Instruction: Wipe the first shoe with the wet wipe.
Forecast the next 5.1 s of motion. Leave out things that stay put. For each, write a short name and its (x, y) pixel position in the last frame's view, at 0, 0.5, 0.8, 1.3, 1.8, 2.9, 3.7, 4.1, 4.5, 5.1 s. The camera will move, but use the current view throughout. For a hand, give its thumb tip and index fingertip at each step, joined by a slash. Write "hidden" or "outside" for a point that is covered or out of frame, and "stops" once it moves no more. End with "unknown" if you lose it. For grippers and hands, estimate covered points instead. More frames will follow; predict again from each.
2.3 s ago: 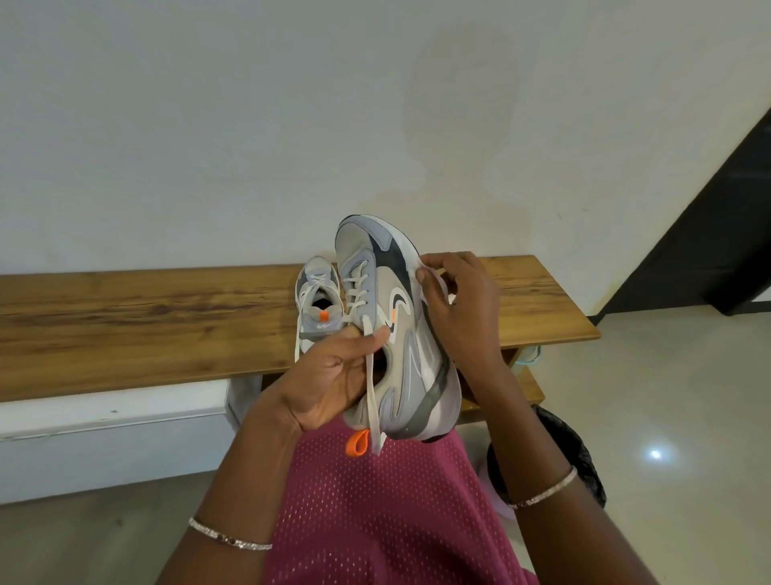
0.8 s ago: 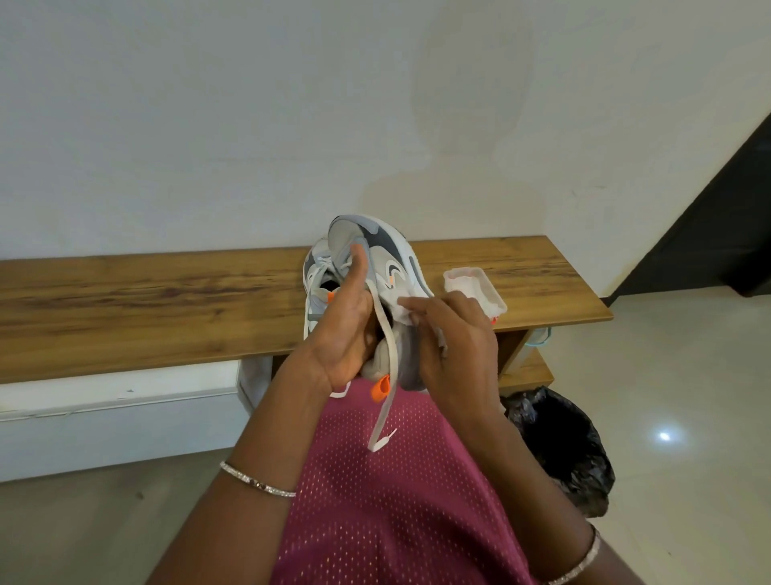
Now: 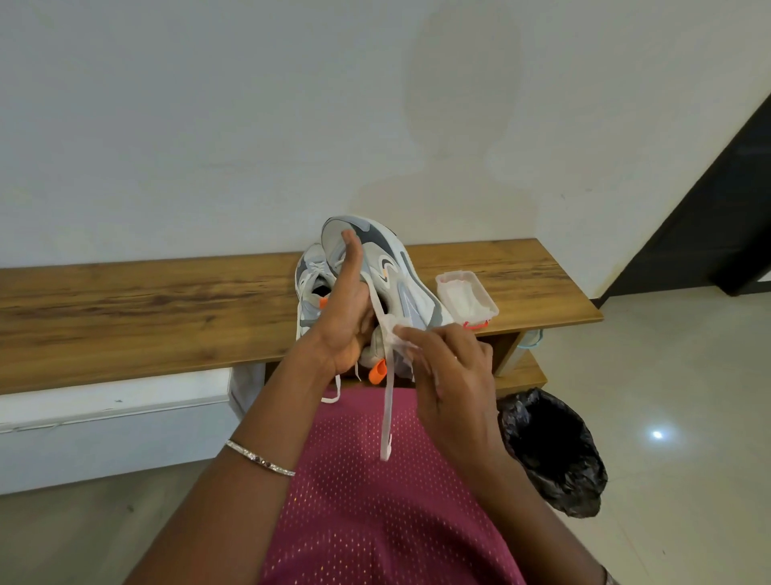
grey and white sneaker with orange heel tab: (385, 296) (384, 290) (384, 293) (378, 293) (381, 298) (382, 300) (381, 299) (382, 309) (396, 317) (377, 306)
white wet wipe: (400, 335) (411, 315) (425, 319) (411, 330) (424, 299) (402, 325) (377, 381) (483, 251) (438, 275) (378, 315)
left hand: (357, 223)/(415, 284) (367, 232)/(417, 274) (361, 231)/(407, 267) (337, 224)/(385, 253) (338, 222)/(386, 256) (350, 228)/(405, 283) (338, 211)/(393, 276) (356, 220)/(385, 293) (365, 231)/(383, 314) (352, 230)/(384, 307)
right hand: (420, 352)/(407, 331) (422, 329)/(419, 310) (444, 326)/(433, 310) (441, 343)/(427, 321) (444, 306)/(426, 291) (427, 332)/(410, 319) (386, 383)/(377, 366) (482, 248)/(476, 243) (438, 279)/(436, 255) (392, 320)/(380, 308)

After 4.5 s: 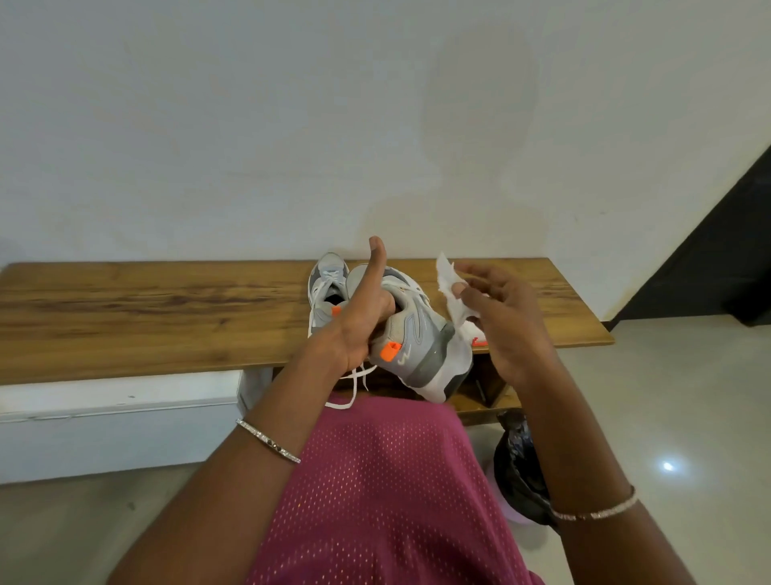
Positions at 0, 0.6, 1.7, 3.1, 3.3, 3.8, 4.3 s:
grey and white sneaker with orange heel tab: (410, 328) (392, 316) (393, 320) (404, 330) (409, 331) (403, 321) (395, 316)
white wet wipe: (453, 289) (393, 325) (393, 334) (420, 327) (439, 320) (423, 364) (418, 347)
left hand: (384, 243)/(397, 324) (372, 242)/(399, 318) (377, 235)/(437, 324) (403, 243)/(417, 313) (402, 240)/(417, 301) (397, 234)/(406, 305) (380, 228)/(404, 290)
right hand: (452, 293)/(452, 270) (406, 330)/(395, 318) (405, 336)/(393, 329) (444, 342)/(431, 326) (454, 324)/(442, 311) (457, 366)/(440, 356) (446, 359)/(434, 335)

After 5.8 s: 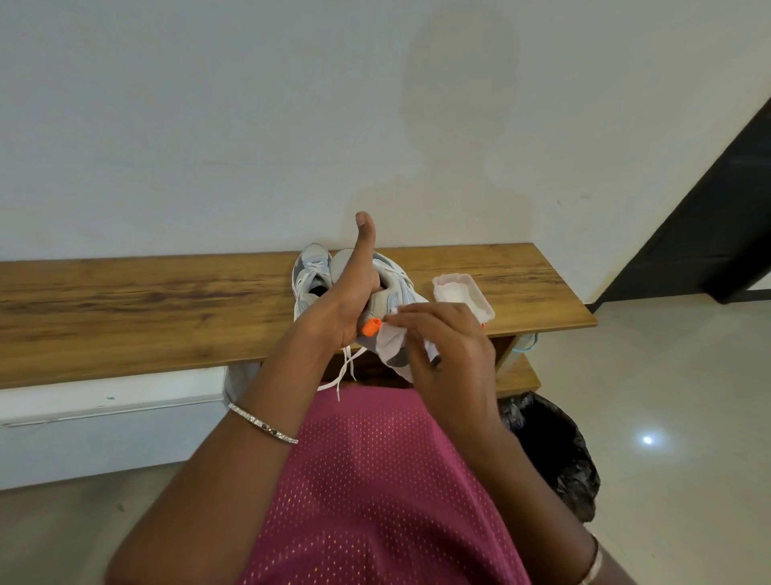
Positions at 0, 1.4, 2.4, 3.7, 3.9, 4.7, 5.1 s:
grey and white sneaker with orange heel tab: (388, 308) (391, 313) (387, 324) (384, 312) (382, 317) (377, 321) (379, 273)
white wet wipe: (393, 340) (399, 337) (426, 321) (374, 350) (413, 317) (402, 308) (394, 355)
left hand: (375, 212)/(380, 295) (381, 214)/(378, 291) (364, 224)/(379, 296) (358, 234)/(366, 275) (365, 229)/(365, 276) (367, 255)/(388, 292) (349, 239)/(383, 257)
right hand: (412, 332)/(398, 316) (414, 334)/(403, 324) (446, 323)/(432, 316) (391, 343)/(381, 333) (433, 320)/(426, 308) (422, 309)/(407, 299) (407, 358)/(393, 341)

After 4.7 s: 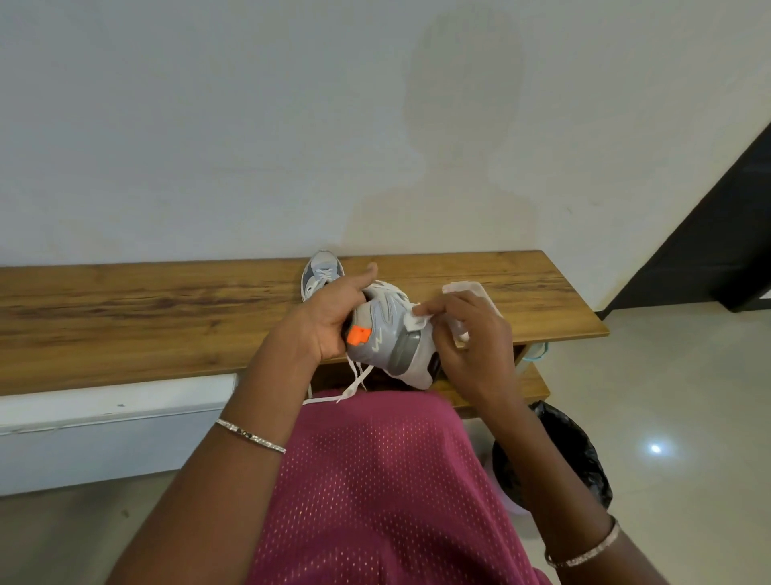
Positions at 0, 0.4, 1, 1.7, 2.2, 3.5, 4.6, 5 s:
grey and white sneaker with orange heel tab: (390, 332) (393, 284) (402, 245) (413, 314) (412, 330) (391, 317) stops
white wet wipe: (417, 320) (408, 367) (453, 298) (428, 302) (425, 318) (368, 256) (406, 288) (379, 313)
left hand: (382, 265)/(402, 303) (364, 250)/(396, 267) (388, 261)/(408, 266) (429, 330)/(420, 311) (316, 298)/(373, 297) (415, 316)/(439, 328) (424, 328)/(434, 348) (443, 400)/(426, 346)
right hand: (438, 322)/(422, 311) (421, 371)/(408, 354) (462, 306)/(453, 288) (445, 304)/(433, 291) (447, 313)/(431, 301) (390, 259)/(373, 250) (423, 293)/(405, 282) (401, 306)/(382, 297)

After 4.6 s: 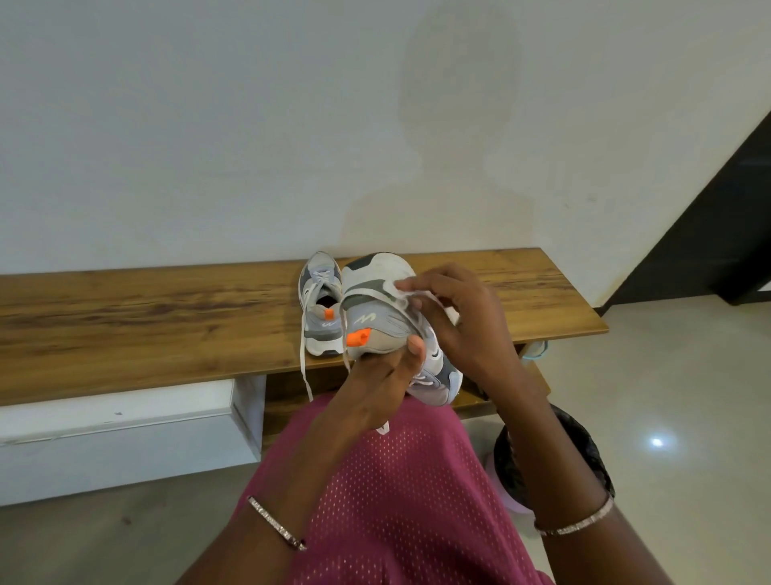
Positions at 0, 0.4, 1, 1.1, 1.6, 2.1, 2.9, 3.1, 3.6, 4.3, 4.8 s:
grey and white sneaker with orange heel tab: (389, 320) (389, 317) (386, 314) (384, 313) (394, 322) (368, 303) (380, 310) (382, 308) (362, 294) (359, 301) (359, 301)
white wet wipe: (404, 292) (377, 319) (382, 341) (377, 342) (418, 304) (407, 313) (500, 373) (482, 323) (420, 305) (401, 281) (385, 300)
left hand: (422, 334)/(433, 352) (443, 405)/(425, 350) (402, 360)/(404, 358) (408, 350)/(404, 354) (462, 362)/(428, 350) (451, 383)/(414, 335) (415, 345)/(407, 320) (416, 351)/(407, 325) stops
right hand: (421, 297)/(402, 286) (399, 311)/(379, 303) (400, 336)/(385, 328) (398, 337)/(382, 328) (433, 297)/(401, 292) (373, 320)/(381, 312) (489, 345)/(488, 353) (453, 311)/(458, 312) (393, 301)/(396, 298) (400, 296)/(396, 267) (407, 299)/(385, 294)

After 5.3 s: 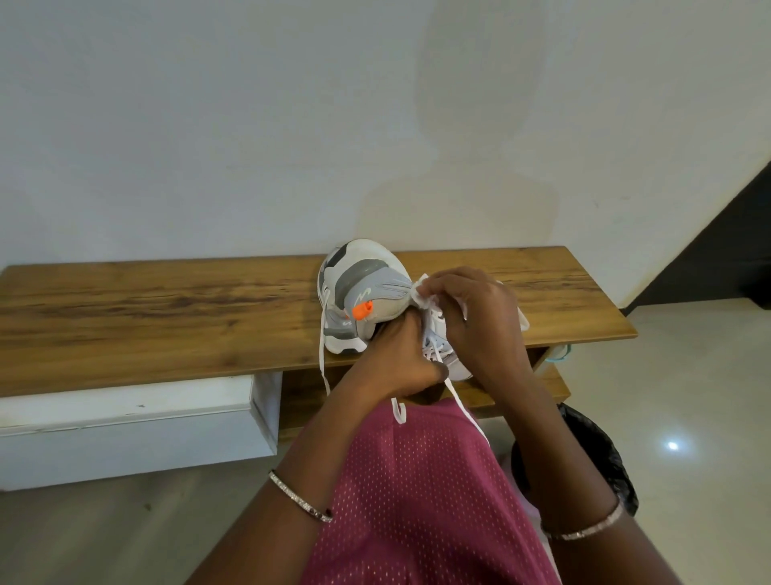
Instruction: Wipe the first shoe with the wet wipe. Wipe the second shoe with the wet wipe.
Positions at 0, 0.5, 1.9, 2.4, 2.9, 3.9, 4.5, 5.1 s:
grey and white sneaker with orange heel tab: (387, 305) (388, 305) (404, 318) (411, 320) (407, 320) (445, 283) (413, 281) (410, 291)
white wet wipe: (424, 293) (440, 303) (423, 276) (466, 311) (460, 312) (546, 277) (518, 322) (499, 329)
right hand: (443, 295)/(422, 288) (446, 296)/(426, 282) (419, 272)/(399, 261) (463, 311)/(441, 297) (471, 321)/(448, 300) (554, 284)/(554, 269) (526, 331)/(525, 315) (503, 330)/(501, 314)

